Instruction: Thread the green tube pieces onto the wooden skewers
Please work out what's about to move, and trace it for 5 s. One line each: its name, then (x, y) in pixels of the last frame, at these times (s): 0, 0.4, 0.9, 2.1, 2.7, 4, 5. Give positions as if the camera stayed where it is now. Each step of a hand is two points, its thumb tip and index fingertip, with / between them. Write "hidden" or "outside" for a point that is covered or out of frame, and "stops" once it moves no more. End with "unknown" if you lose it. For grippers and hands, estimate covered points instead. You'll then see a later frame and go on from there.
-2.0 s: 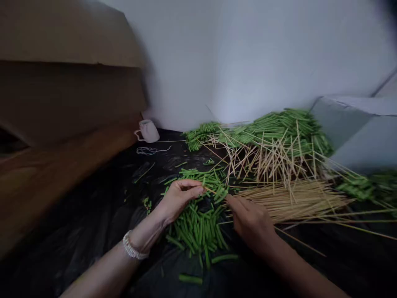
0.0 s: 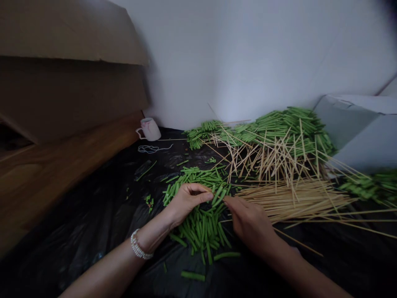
wooden skewer with green pieces: (223, 197) (227, 191) (229, 190) (225, 192) (225, 192) (223, 196) (223, 197)
green tube piece: (215, 195) (219, 187) (221, 186) (218, 189) (218, 189) (216, 193) (216, 194)
green tube piece: hidden hidden hidden (202, 181) (202, 183) (205, 189) (213, 193)
left hand: (215, 197)/(213, 195) (215, 203)/(215, 199) (209, 213)/(208, 214) (202, 181)/(205, 180) (204, 183)/(207, 180) (207, 187)/(208, 188) (213, 194)/(212, 195)
right hand: (234, 207)/(222, 202) (238, 200)/(226, 193) (240, 199)/(229, 191) (238, 202)/(227, 194) (238, 202)/(227, 195) (235, 206)/(223, 199) (236, 207)/(223, 199)

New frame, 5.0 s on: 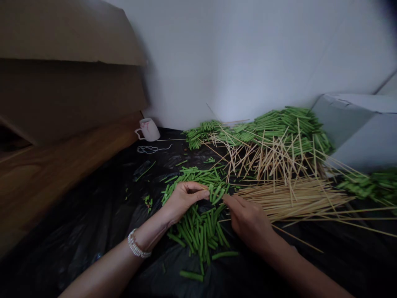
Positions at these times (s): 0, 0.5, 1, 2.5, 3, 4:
green tube piece: (211, 193) (215, 185) (215, 186) (211, 189) (211, 189) (214, 186)
green tube piece: hidden hidden hidden (197, 183) (201, 182) (210, 184)
left hand: (211, 194)/(210, 194) (193, 205)/(185, 204) (182, 207)/(179, 209) (198, 183)/(199, 179) (201, 184)/(201, 181) (208, 193)/(208, 186)

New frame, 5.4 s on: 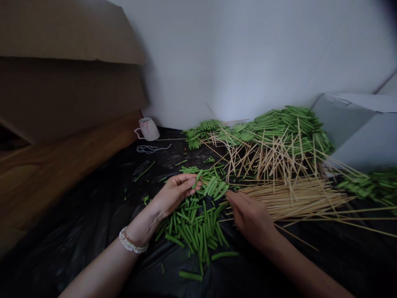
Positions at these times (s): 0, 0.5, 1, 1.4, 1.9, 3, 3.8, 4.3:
green tube piece: (197, 179) (199, 181) (201, 183) (202, 184) (204, 190) (207, 182) (210, 180) (211, 179)
left hand: (197, 181)/(200, 178) (198, 183)/(200, 179) (201, 185)/(201, 182) (202, 186)/(201, 182) (204, 190)/(202, 188) (209, 216)/(208, 214) (204, 192)/(203, 193) (202, 189)/(201, 185)

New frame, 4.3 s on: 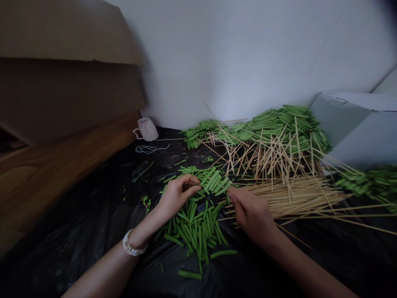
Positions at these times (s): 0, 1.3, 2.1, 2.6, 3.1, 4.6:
wooden skewer with green pieces: (225, 188) (220, 192) (221, 192) (220, 193) (218, 195) (217, 197)
green tube piece: (218, 184) (214, 188) (214, 189) (214, 189) (212, 192) hidden
green tube piece: (215, 182) (211, 187) (211, 188) (211, 188) (209, 191) hidden
green tube piece: (212, 180) (208, 186) (208, 187) (208, 187) (206, 191) hidden
green tube piece: (209, 179) (205, 184) (204, 186) (205, 186) (203, 190) hidden
left hand: (201, 188)/(200, 185) (201, 184)/(202, 180) (201, 184)/(202, 181) (202, 184)/(203, 182) (204, 185)/(207, 185) (204, 186)/(209, 183)
right hand: (232, 196)/(223, 188) (231, 202)/(220, 194) (230, 203)/(219, 194) (230, 202)/(220, 195) (228, 205)/(219, 197) (227, 204)/(220, 201)

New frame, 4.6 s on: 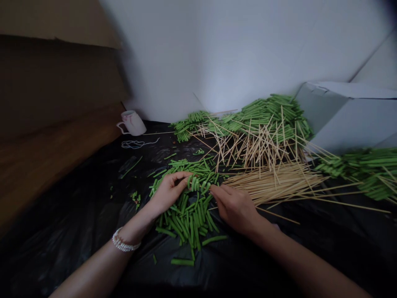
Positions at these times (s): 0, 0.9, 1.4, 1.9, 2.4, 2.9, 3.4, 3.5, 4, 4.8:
wooden skewer with green pieces: (207, 188) (207, 188) (207, 188) (208, 185) (213, 182) (212, 183) stops
left hand: (193, 178)/(198, 176) (195, 179)/(199, 178) (195, 180)/(199, 180) (190, 174)/(193, 172) (189, 175)/(191, 169) (187, 174)/(190, 170) (189, 175)/(192, 171) (188, 174)/(193, 170) (189, 175)/(193, 173) (191, 177)/(192, 175)
right hand: (217, 194)/(210, 192) (217, 195)/(211, 193) (216, 195)/(212, 195) (217, 194)/(210, 191) (222, 190)/(213, 183) (221, 191)/(213, 185) (221, 191)/(212, 185) (220, 191)/(212, 186) (221, 192)/(212, 186) (219, 193)/(212, 189)

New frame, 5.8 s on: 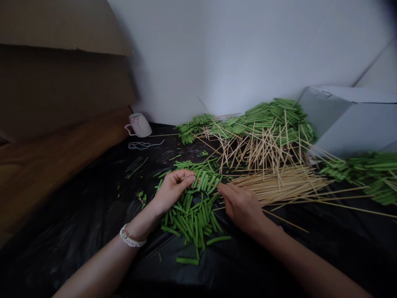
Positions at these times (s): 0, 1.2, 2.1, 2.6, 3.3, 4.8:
wooden skewer with green pieces: (215, 186) (213, 189) (213, 188) (213, 188) (213, 187) (222, 178)
green tube piece: (195, 178) (198, 185) (199, 185) (199, 185) (200, 184) (203, 170)
left hand: (198, 178)/(197, 179) (201, 184)/(193, 192) (202, 184)/(193, 192) (202, 183)/(194, 190) (203, 183)/(193, 192) (197, 179)/(198, 180)
right hand: (225, 193)/(215, 188) (222, 196)/(215, 193) (221, 195)/(216, 194) (222, 195)/(215, 192) (222, 195)/(215, 192) (231, 185)/(223, 179)

